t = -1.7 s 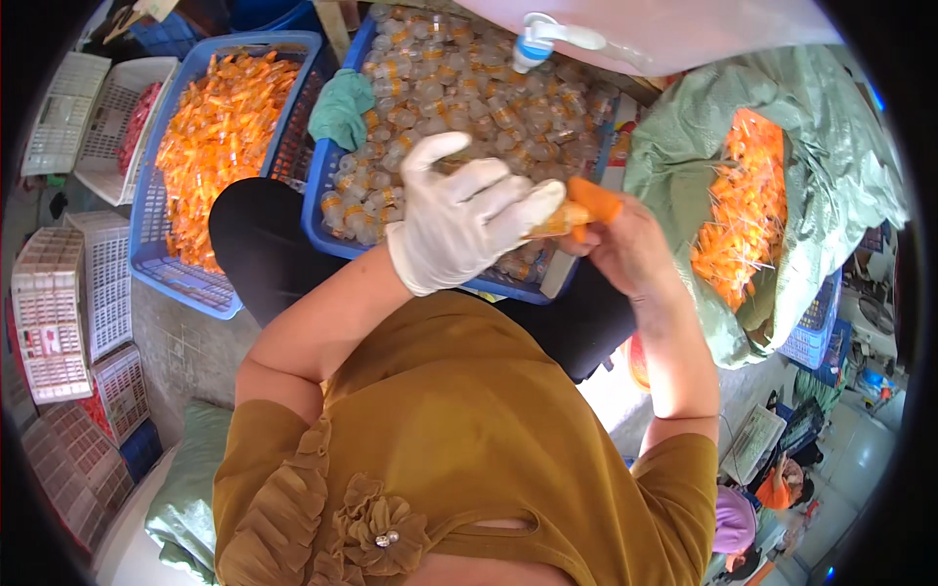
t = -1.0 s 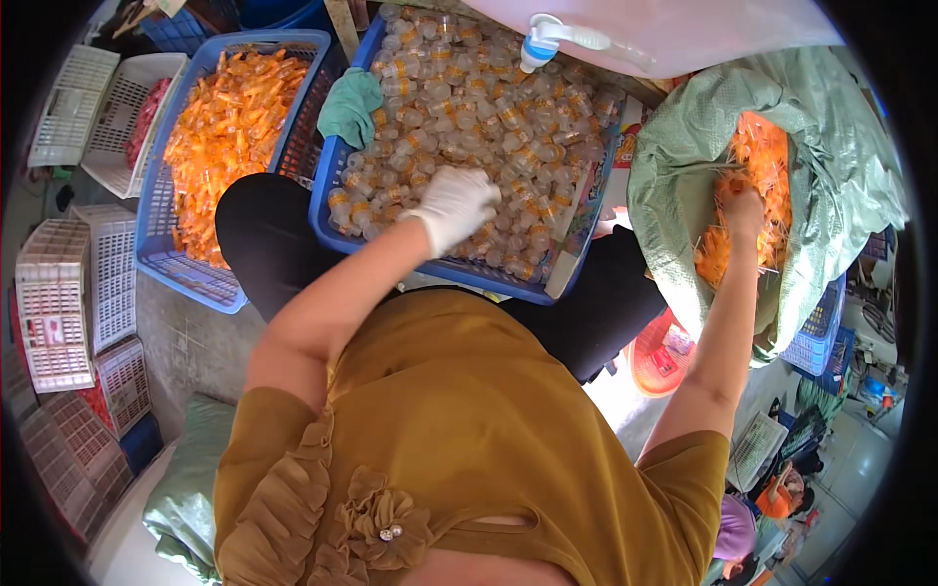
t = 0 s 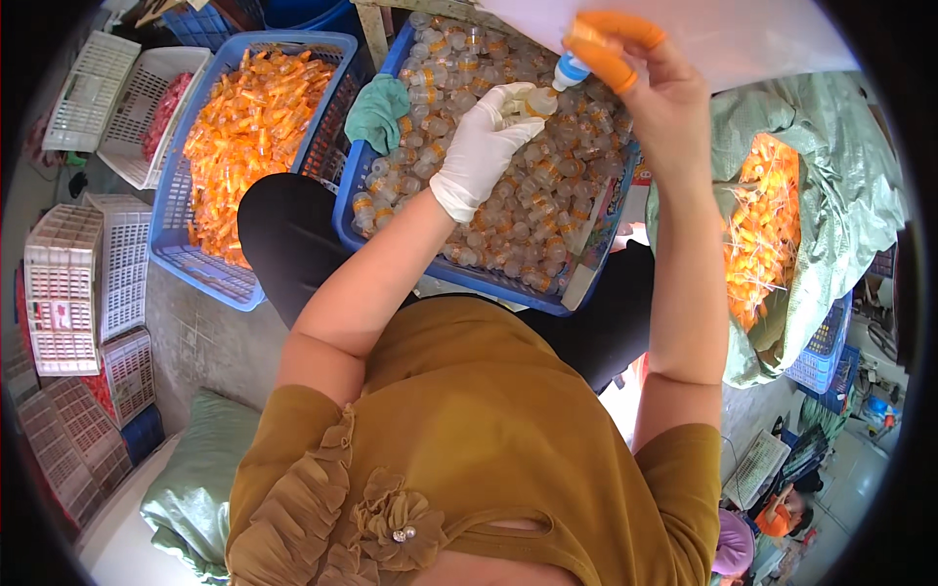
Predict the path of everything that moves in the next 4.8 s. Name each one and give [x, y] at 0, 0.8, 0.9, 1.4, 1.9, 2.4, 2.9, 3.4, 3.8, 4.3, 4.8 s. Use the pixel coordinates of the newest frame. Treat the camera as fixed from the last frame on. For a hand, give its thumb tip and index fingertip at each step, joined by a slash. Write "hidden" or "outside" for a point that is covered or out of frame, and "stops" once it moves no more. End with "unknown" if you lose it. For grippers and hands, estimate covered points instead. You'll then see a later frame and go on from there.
small clear bottle with orange label: [533, 104] [532, 105] [526, 110] [561, 206] [576, 244] hidden hidden hidden hidden hidden hidden
orange spray pump with tube: [589, 35] [625, 58] [600, 113] [603, 205] [606, 238] hidden hidden hidden hidden hidden hidden
small clear bottle with orange label: hidden hidden hidden hidden hidden hidden hidden [527, 108] [535, 107] [536, 106] [516, 151]
orange spray pump with tube: hidden hidden hidden hidden hidden hidden hidden [679, 72] [613, 43] [607, 53] [646, 141]
left hand: [542, 122]/[540, 92] [543, 126]/[533, 96] [536, 132]/[526, 109] [559, 174]/[579, 217] [561, 236]/[584, 225] [333, 96]/[303, 76] [500, 213]/[492, 189] [538, 130]/[530, 90] [543, 129]/[530, 88] [545, 127]/[529, 83] [529, 158]/[530, 152]
right hand: [607, 51]/[603, 22] [615, 89]/[622, 47] [608, 129]/[607, 89] [619, 215]/[611, 188] [618, 212]/[601, 256] [723, 215]/[722, 189] [740, 231]/[742, 207] [678, 100]/[686, 59] [619, 65]/[615, 35] [615, 75]/[618, 38] [641, 164]/[637, 133]

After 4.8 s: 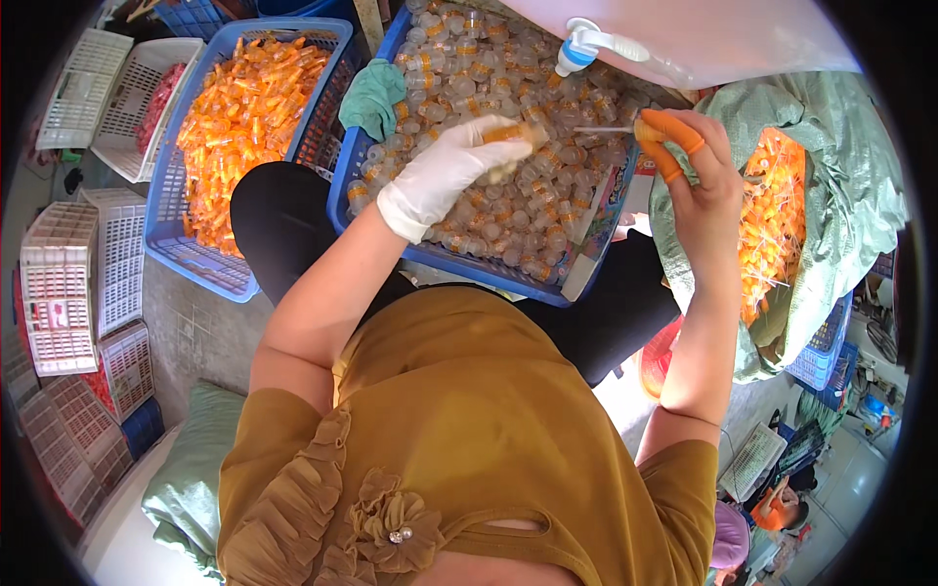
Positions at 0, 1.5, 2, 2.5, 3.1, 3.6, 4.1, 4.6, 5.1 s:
small clear bottle with orange label: hidden hidden hidden [524, 92] [535, 88] [522, 95] [542, 172] [569, 225] [563, 202]
orange spray pump with tube: hidden hidden hidden [663, 75] [599, 33] [621, 78] [631, 177] [616, 221] [606, 212]
left hand: [529, 145]/[530, 139] [336, 88]/[295, 62] [481, 202]/[479, 187] [535, 109]/[531, 76] [540, 107]/[538, 69] [533, 114]/[524, 86] [532, 148]/[566, 175] [577, 191]/[584, 248] [570, 228]/[569, 210]
right hand: [647, 154]/[644, 122] [741, 203]/[737, 191] [756, 220]/[762, 205] [675, 104]/[670, 58] [615, 52]/[609, 22] [615, 105]/[621, 59] [632, 195]/[634, 162] [625, 239]/[621, 206] [610, 229]/[617, 198]

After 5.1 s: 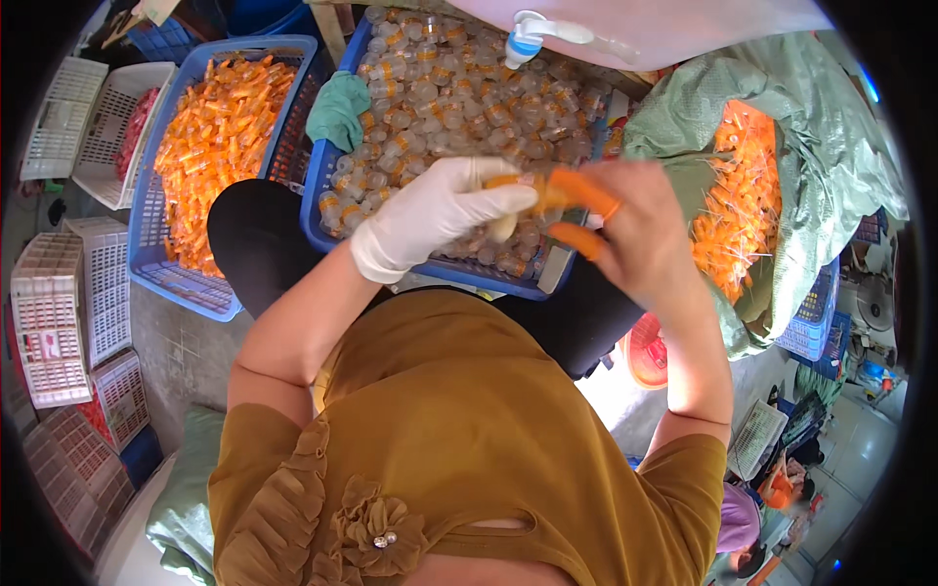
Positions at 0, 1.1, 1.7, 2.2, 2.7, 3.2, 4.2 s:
small clear bottle with orange label: hidden hidden [486, 93] [489, 87] [490, 86] [489, 157] [514, 212]
orange spray pump with tube: hidden hidden [599, 77] [541, 14] [559, 15] [578, 134] [558, 216]
left hand: [530, 216]/[529, 199] [401, 148]/[389, 133] [497, 113]/[492, 80] [500, 109]/[488, 67] [501, 106]/[497, 72] [488, 145]/[511, 165] [531, 238]/[542, 205]
right hand: [570, 212]/[574, 181] [712, 191]/[712, 172] [606, 93]/[596, 57] [548, 27]/[541, 4] [572, 29]/outside [586, 153]/[577, 122] [560, 226]/[559, 206]

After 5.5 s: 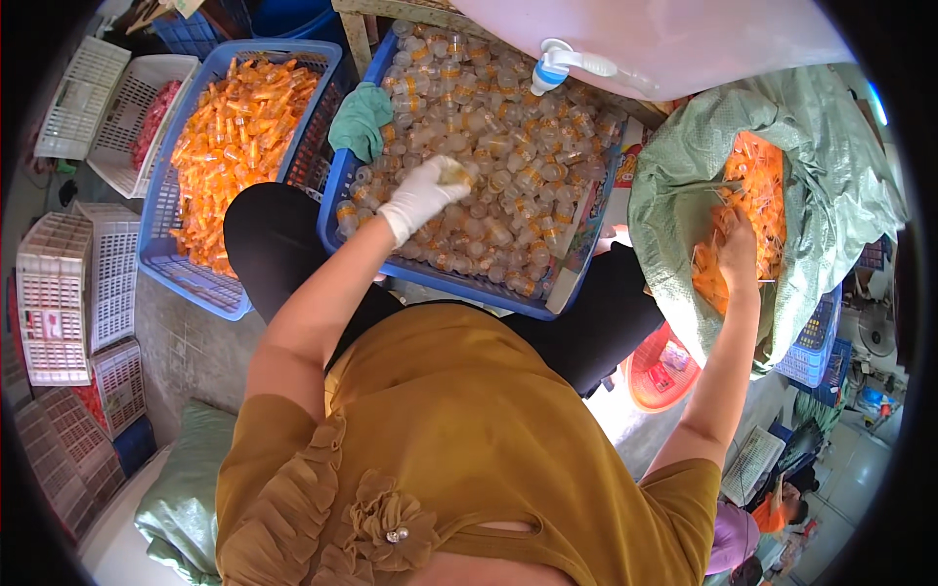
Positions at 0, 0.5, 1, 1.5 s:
small clear bottle with orange label: [456, 174] [513, 113] [518, 112] [522, 111]
orange spray pump with tube: hidden [662, 90] [591, 41] [600, 50]
left hand: [465, 189]/[461, 171] [517, 134]/[511, 97] [524, 132]/[515, 93] [529, 129]/[517, 92]
right hand: [721, 228]/[720, 212] [682, 102]/[674, 62] [603, 50]/[597, 27] [604, 71]/[607, 34]

